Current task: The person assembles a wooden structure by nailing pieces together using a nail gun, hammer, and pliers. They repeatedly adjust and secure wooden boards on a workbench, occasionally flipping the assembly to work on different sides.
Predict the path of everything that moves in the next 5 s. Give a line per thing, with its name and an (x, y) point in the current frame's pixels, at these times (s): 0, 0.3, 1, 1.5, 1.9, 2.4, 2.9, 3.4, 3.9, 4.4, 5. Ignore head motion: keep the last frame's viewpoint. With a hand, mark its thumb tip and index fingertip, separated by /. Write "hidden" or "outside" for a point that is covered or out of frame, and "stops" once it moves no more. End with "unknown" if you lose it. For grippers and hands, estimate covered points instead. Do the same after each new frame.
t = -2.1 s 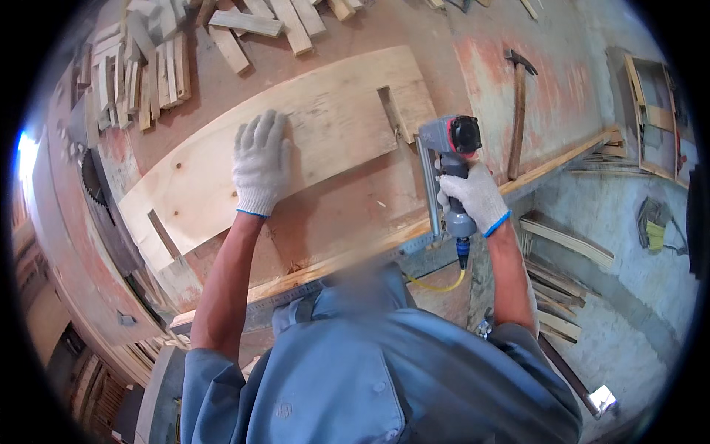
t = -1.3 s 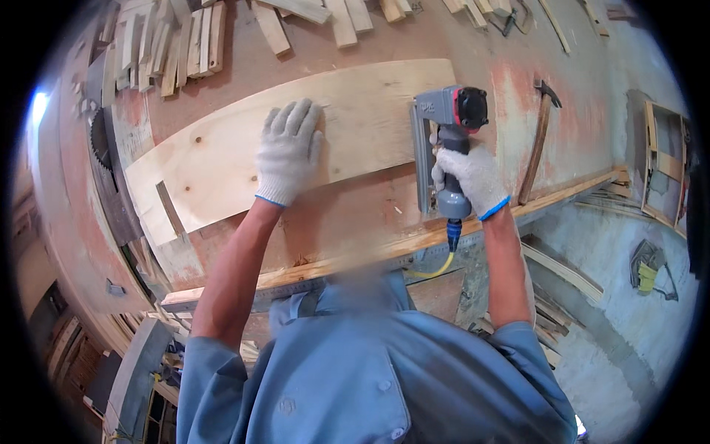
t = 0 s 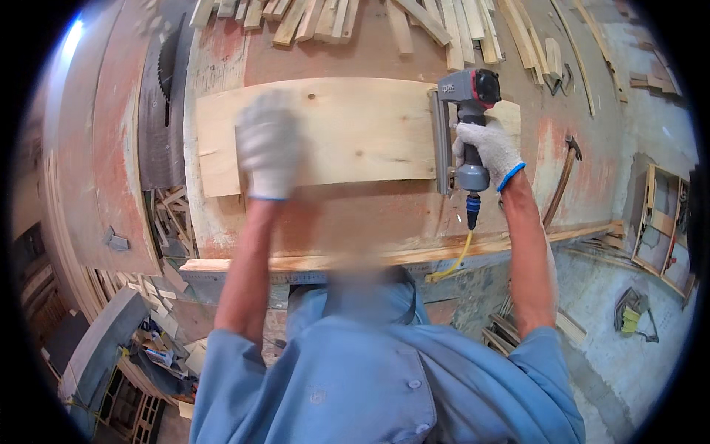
gray pneumatic nail gun: (467, 119) (470, 124) (427, 116) (375, 108) (327, 110) (315, 137) (312, 179) (329, 213) (350, 145) (354, 202) (378, 159)
pale curved plywood panel with two slots: (353, 131) (359, 131) (410, 137) (404, 130) (400, 121) (389, 125) (380, 136) stops
left hand: (289, 124)/(285, 101) (233, 144)/(207, 134) (295, 153)/(282, 124) (300, 152)/(285, 122) (299, 153)/(282, 125) (279, 153)/(257, 132) (230, 175)/(218, 157) (235, 172)/(225, 154) (263, 172)/(250, 154) stops
right hand: (457, 127)/(453, 131) (462, 129)/(458, 130) (424, 126)/(422, 138) (367, 126)/(366, 125) (319, 137)/(323, 132) (314, 162)/(317, 157) (312, 207)/(314, 200) (330, 236)/(334, 234) (342, 162)/(350, 172) (351, 230)/(352, 222) (371, 183)/(370, 176)

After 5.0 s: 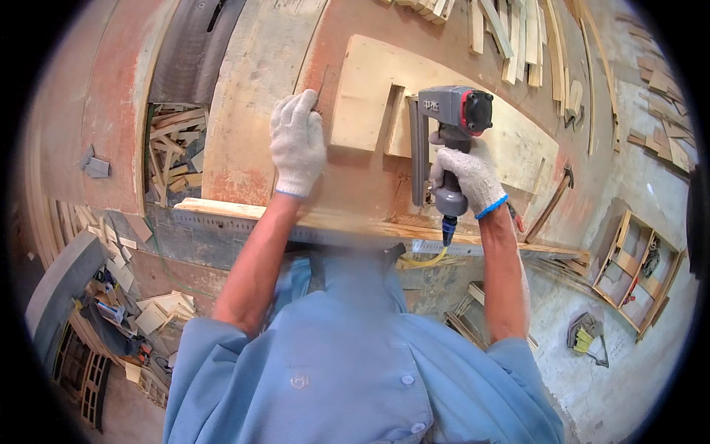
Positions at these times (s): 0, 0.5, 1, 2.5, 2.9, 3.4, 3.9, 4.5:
gray pneumatic nail gun: (449, 135) (443, 183) (443, 192) (536, 214) (546, 227) (549, 225) (555, 218) (566, 204)
pale curved plywood panel with two slots: (450, 114) (450, 114) (450, 114) (479, 134) (479, 130) (474, 134) (481, 132) (475, 126)
left hand: (315, 117)/(312, 94) (313, 117)/(311, 96) (334, 87)/(324, 65) (324, 72)/(311, 50) (318, 73)/(304, 51) (315, 71)/(301, 49) (319, 69)/(306, 47) (309, 70)/(298, 46)
right hand: (440, 155)/(433, 149) (436, 204)/(434, 195) (435, 213)/(436, 211) (527, 218)/(523, 216) (538, 229)/(533, 230) (543, 228)/(538, 225) (546, 220)/(547, 225) (559, 210)/(555, 209)

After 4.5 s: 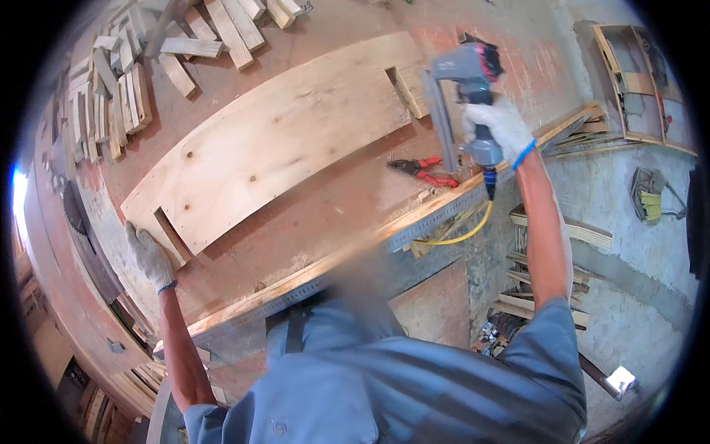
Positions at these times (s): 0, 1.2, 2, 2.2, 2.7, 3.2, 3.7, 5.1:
gray pneumatic nail gun: (468, 94) (479, 127) (448, 93) (452, 90) (454, 81) (497, 104) stops
wooden-handled claw hammer: (482, 71) (482, 71) (482, 71) (482, 71) (482, 71) (482, 71) (482, 77) (198, 207)
pale curved plywood panel with two slots: (270, 135) (283, 125) (282, 124) (282, 124) (277, 127) (265, 141) (244, 158) (248, 143)
left hand: (141, 232)/(128, 223) (138, 233)/(127, 224) (138, 232)/(127, 224) (138, 232)/(128, 224) (138, 234)/(128, 224) (144, 232)/(129, 223) (161, 222)/(143, 210) (202, 258)/(181, 250)
right hand: (466, 111)/(464, 113) (474, 146)/(478, 148) (446, 106)/(452, 115) (448, 100)/(454, 109) (454, 92)/(461, 100) (469, 127)/(480, 120) (474, 124)/(492, 125) (223, 212)/(235, 199)

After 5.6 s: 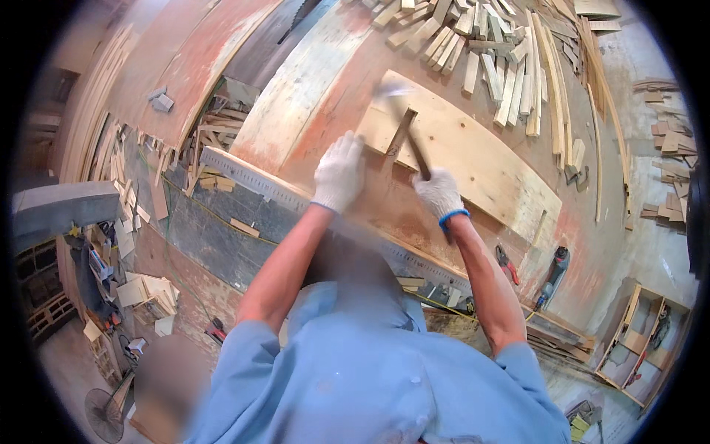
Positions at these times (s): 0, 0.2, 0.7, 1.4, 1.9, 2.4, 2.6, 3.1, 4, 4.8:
wooden-handled claw hammer: (416, 148) (423, 127) (419, 159) (520, 163) (455, 174) (447, 161) (531, 121) (471, 159) (555, 236) (555, 236)
pale curved plywood panel with two slots: (466, 155) (466, 155) (466, 155) (466, 155) (466, 155) (466, 155) (466, 155) (466, 155) (468, 165) (276, 226)
left hand: (360, 161)/(358, 138) (357, 157)/(358, 135) (324, 152)/(321, 135) (376, 97)/(368, 83) (377, 102)/(372, 87) (375, 105)/(368, 89) (376, 106)/(368, 89) (372, 107)/(364, 93) (343, 101)/(346, 96) (170, 269)/(169, 271)
right hand: (422, 169)/(429, 170) (426, 172)/(434, 178) (423, 199)/(427, 204) (465, 218)/(462, 223) (456, 215)/(456, 218) (454, 196)/(457, 205) (492, 167)/(486, 167) (460, 193)/(457, 200) (537, 221)/(544, 228) (502, 165)/(501, 159)

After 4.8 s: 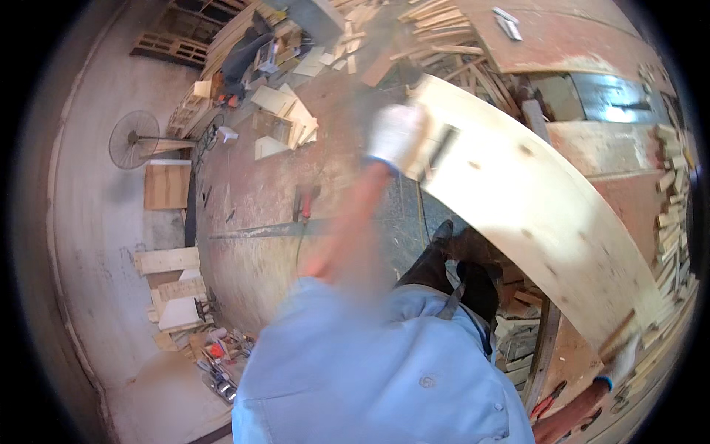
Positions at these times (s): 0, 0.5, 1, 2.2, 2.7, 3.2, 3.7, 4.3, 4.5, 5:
pale curved plywood panel with two slots: (544, 211) (270, 107) (270, 107) hidden hidden hidden hidden hidden hidden hidden
stained layered plywood panel: hidden hidden hidden (433, 372) (429, 361) (412, 402) (370, 428) outside outside (634, 357)
left hand: (414, 123)/(410, 124) (319, 221)/(318, 225) (407, 218)/(404, 220) (542, 378)/(563, 379) (553, 380)/(574, 381) (557, 366)/(576, 371) (519, 405)/(530, 412) outside unknown
right hand: (630, 334)/(629, 331) (477, 248)/(467, 253) (482, 319)/(479, 323) (417, 314)/(415, 309) (434, 339)/(434, 333) (393, 389)/(392, 385) outside outside outside (550, 408)/(544, 417)

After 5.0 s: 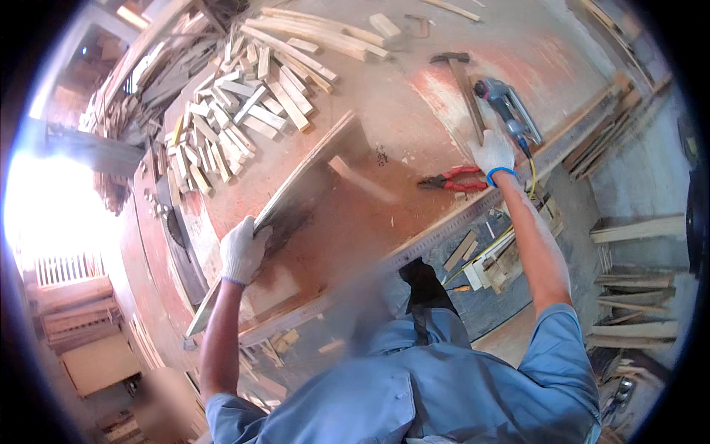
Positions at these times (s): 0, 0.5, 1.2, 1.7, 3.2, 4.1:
wooden-handled claw hammer: (467, 97) (469, 86) (435, 138) (433, 138) (424, 137) (416, 155)
stained layered plywood panel: (291, 200) (289, 175) (278, 188) (276, 192) (324, 149) (322, 156)
left hand: (266, 227)/(254, 223) (274, 231)/(272, 206) (281, 239)/(284, 212) (280, 241)/(285, 212) (287, 248)/(287, 235) (277, 262)/(286, 234)
right hand: (474, 145)/(488, 139) (473, 125)/(477, 127) (440, 191)/(443, 190) (436, 183)/(442, 182) (424, 189)/(429, 190) (423, 208)/(426, 207)

